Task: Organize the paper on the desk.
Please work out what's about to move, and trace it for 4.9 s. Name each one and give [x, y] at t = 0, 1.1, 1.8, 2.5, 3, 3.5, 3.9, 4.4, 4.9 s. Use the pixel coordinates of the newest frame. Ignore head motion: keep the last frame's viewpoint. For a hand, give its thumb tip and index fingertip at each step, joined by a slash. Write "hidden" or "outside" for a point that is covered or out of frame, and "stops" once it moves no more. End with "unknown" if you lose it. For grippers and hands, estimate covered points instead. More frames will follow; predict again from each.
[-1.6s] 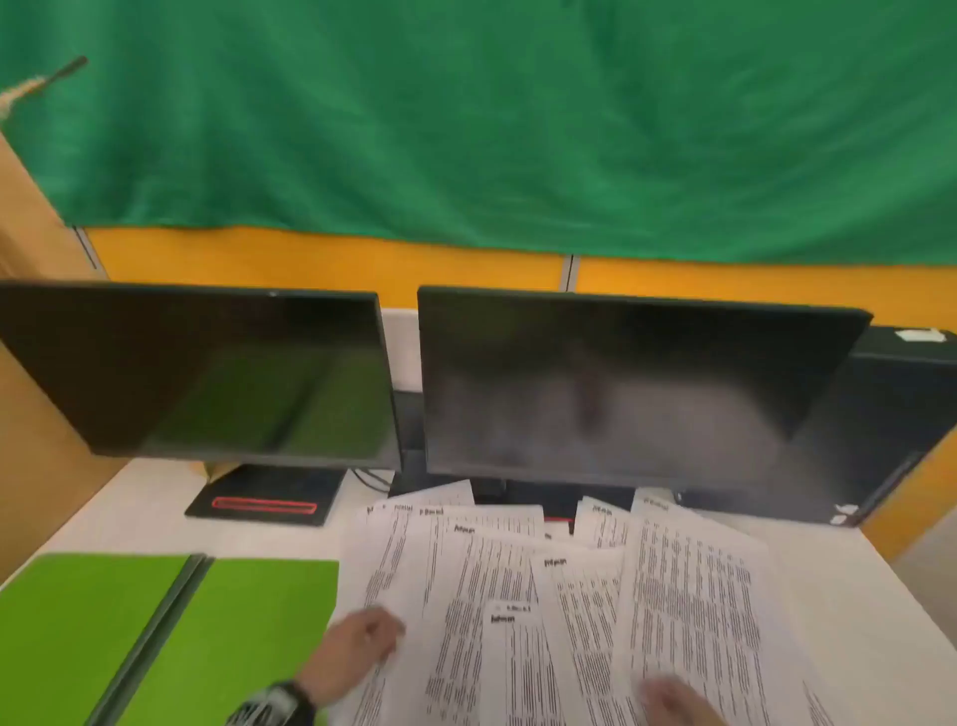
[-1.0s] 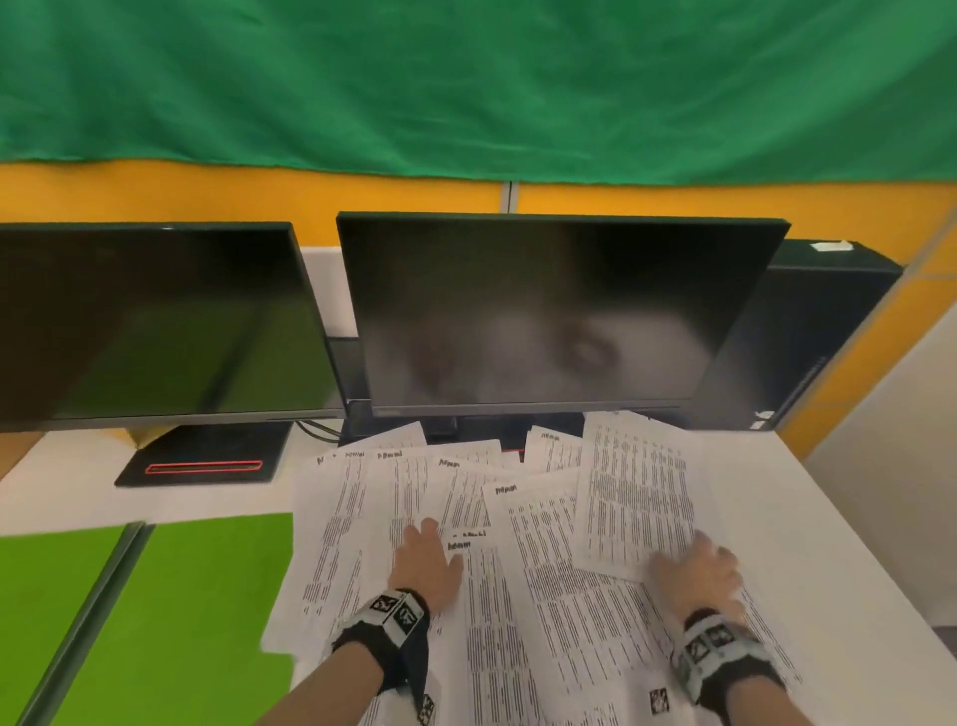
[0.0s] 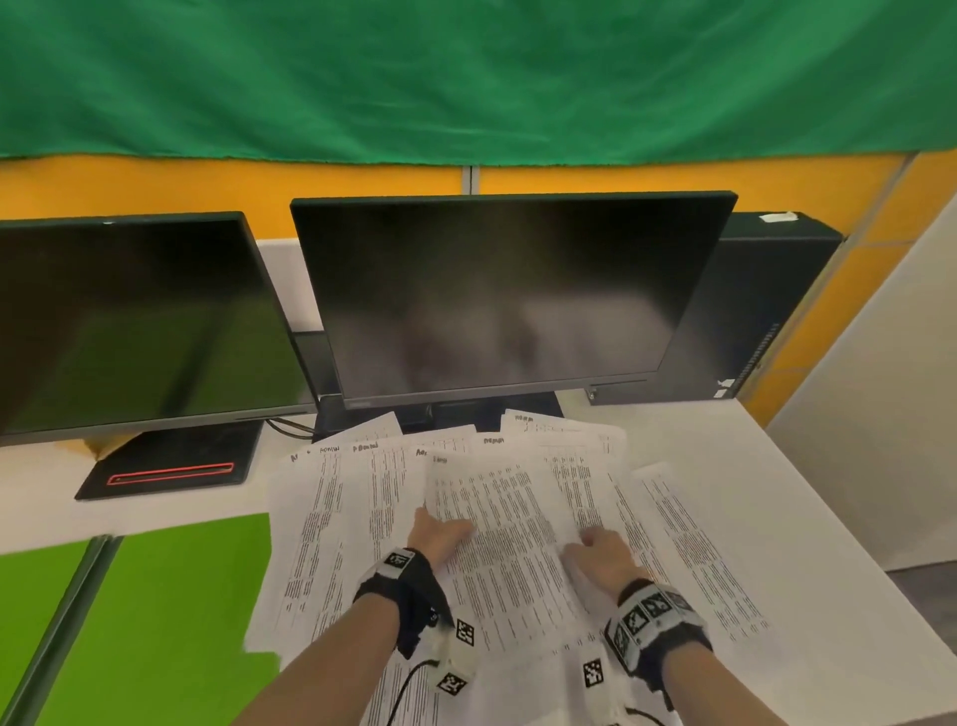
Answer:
stack of printed white papers: [501, 554] [485, 564] [474, 560] [472, 555] [456, 579] [454, 577] [434, 560] [459, 540] [447, 537]
left hand: [477, 525]/[431, 513] [430, 515]/[385, 507] [330, 564]/[325, 536] [326, 537]/[303, 527] [379, 537]/[345, 531] [301, 566]/[292, 543] [310, 569]/[294, 550] [333, 553]/[311, 531] [327, 536]/[312, 525]
right hand: [563, 551]/[577, 538] [656, 560]/[665, 559] [618, 555]/[671, 532] [682, 545]/[671, 536] [513, 540]/[516, 523] [669, 578]/[716, 569] [575, 542]/[615, 496] [602, 448]/[594, 420] [534, 486]/[527, 471]

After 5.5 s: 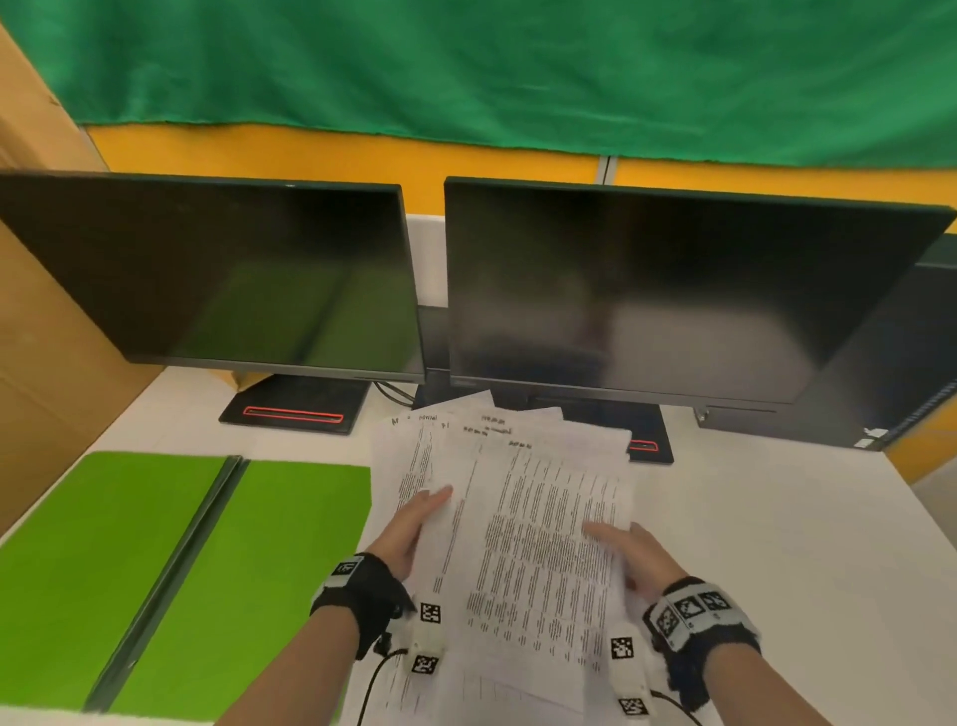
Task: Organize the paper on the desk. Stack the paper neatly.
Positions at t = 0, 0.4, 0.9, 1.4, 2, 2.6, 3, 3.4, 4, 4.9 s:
stack of printed white papers: [523, 554] [533, 554] [552, 572] [551, 558] [534, 549] [552, 550] [560, 556] [566, 552] [582, 562] [572, 555]
left hand: [459, 495]/[457, 496] [518, 531]/[515, 515] [454, 500]/[396, 504] [416, 464]/[408, 457] [492, 512]/[497, 482] [414, 508]/[348, 503] [423, 512]/[409, 508] [376, 486]/[376, 481] [475, 526]/[457, 526] [531, 509]/[492, 461]
right hand: [572, 524]/[596, 525] [574, 540]/[592, 521] [665, 582]/[662, 552] [660, 584]/[655, 552] [678, 506]/[626, 525] [647, 591]/[652, 562] [651, 593]/[644, 566] [689, 579]/[683, 565] [694, 592]/[688, 572] [684, 506]/[629, 522]

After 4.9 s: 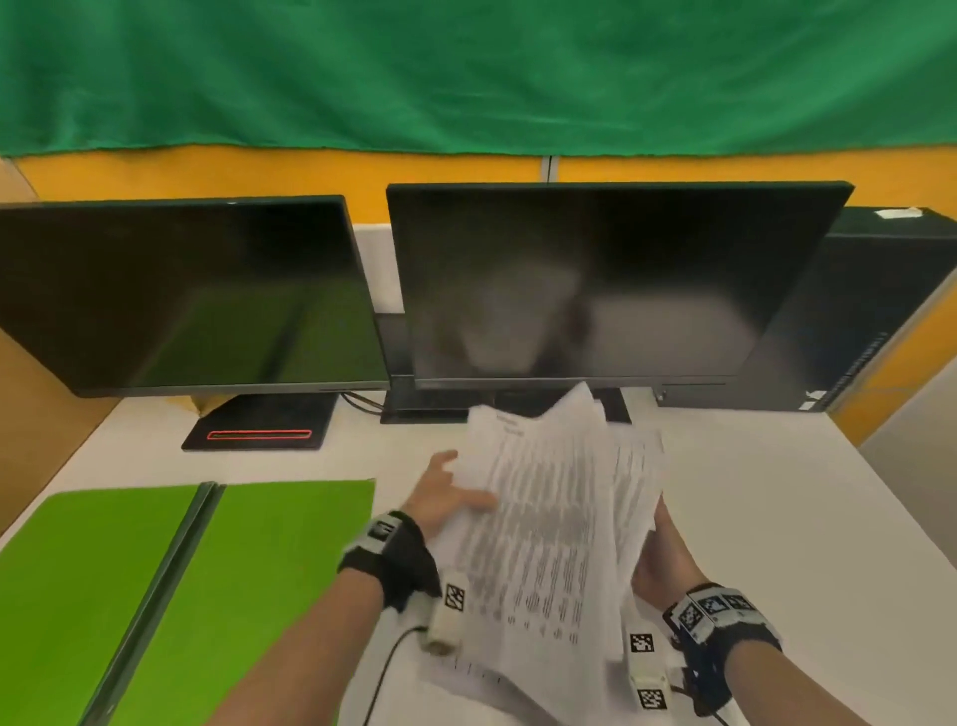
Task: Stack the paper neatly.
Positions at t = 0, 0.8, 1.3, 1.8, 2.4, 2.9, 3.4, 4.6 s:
stack of printed white papers: [546, 539] [542, 563] [544, 410] [526, 428] [508, 417] [496, 425] [487, 427] [516, 454]
left hand: [502, 499]/[462, 458] [488, 516]/[460, 500] [479, 412]/[477, 392] [460, 432]/[440, 407] [450, 410]/[442, 388] [448, 416]/[422, 392] [434, 421]/[431, 406] [432, 416]/[422, 411]
right hand: [646, 480]/[598, 502] [568, 556]/[574, 543] [594, 417]/[600, 389] [575, 435]/[599, 399] [558, 402]/[571, 385] [558, 381]/[555, 332] [569, 382]/[567, 340] [597, 450]/[605, 428]

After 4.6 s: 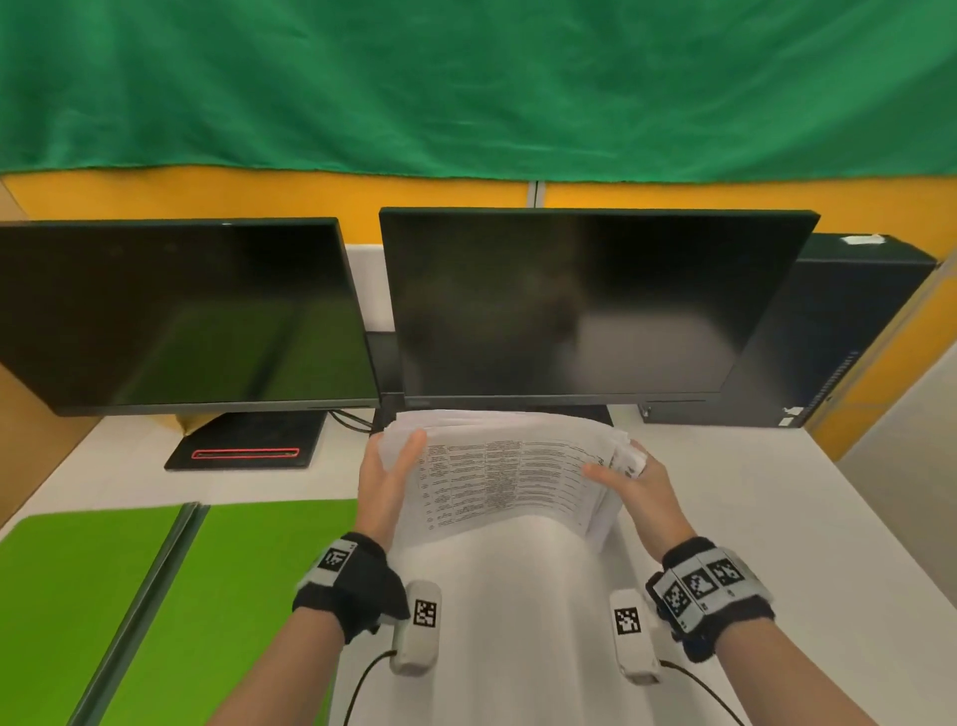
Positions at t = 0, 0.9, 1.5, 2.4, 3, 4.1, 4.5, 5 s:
stack of printed white papers: [505, 472] [507, 472] [540, 446] [514, 446] [506, 448] [514, 456] [511, 455] [503, 453]
left hand: [422, 433]/[412, 429] [430, 400]/[428, 413] [503, 409]/[520, 383] [455, 442]/[439, 419] [453, 435]/[437, 414] [432, 362]/[435, 374] [433, 364]/[432, 370] [442, 432]/[420, 398]
right hand: [584, 467]/[592, 445] [593, 462]/[583, 417] [613, 463]/[675, 429] [569, 418]/[587, 394] [564, 420]/[570, 370] [548, 438]/[548, 416] [551, 435]/[545, 417] [542, 435]/[543, 417]

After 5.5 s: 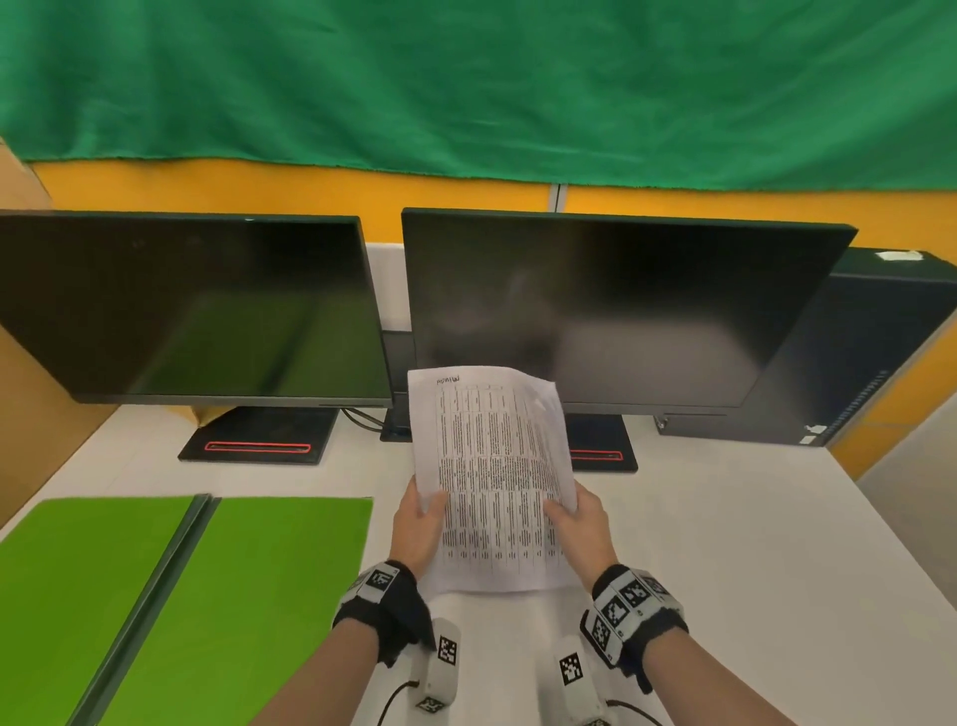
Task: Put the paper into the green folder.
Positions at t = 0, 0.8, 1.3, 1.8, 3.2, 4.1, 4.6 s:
stack of printed white papers: [490, 479] [638, 519] [601, 544] [533, 575] hidden hidden hidden
green folder: [149, 599] [348, 597] [439, 606] [442, 603] [559, 605] [685, 596] [798, 540]
left hand: [446, 492]/[443, 471] [491, 536]/[452, 535] [485, 552]/[469, 534] [324, 578]/[247, 582] [495, 622]/[532, 587] [580, 661]/[595, 590] [695, 621]/[690, 543]
right hand: [550, 503]/[538, 490] [669, 571]/[663, 553] [632, 585]/[634, 578] [592, 602]/[602, 586] [636, 583]/[625, 581] [672, 628]/[681, 663] [768, 578]/[797, 552]

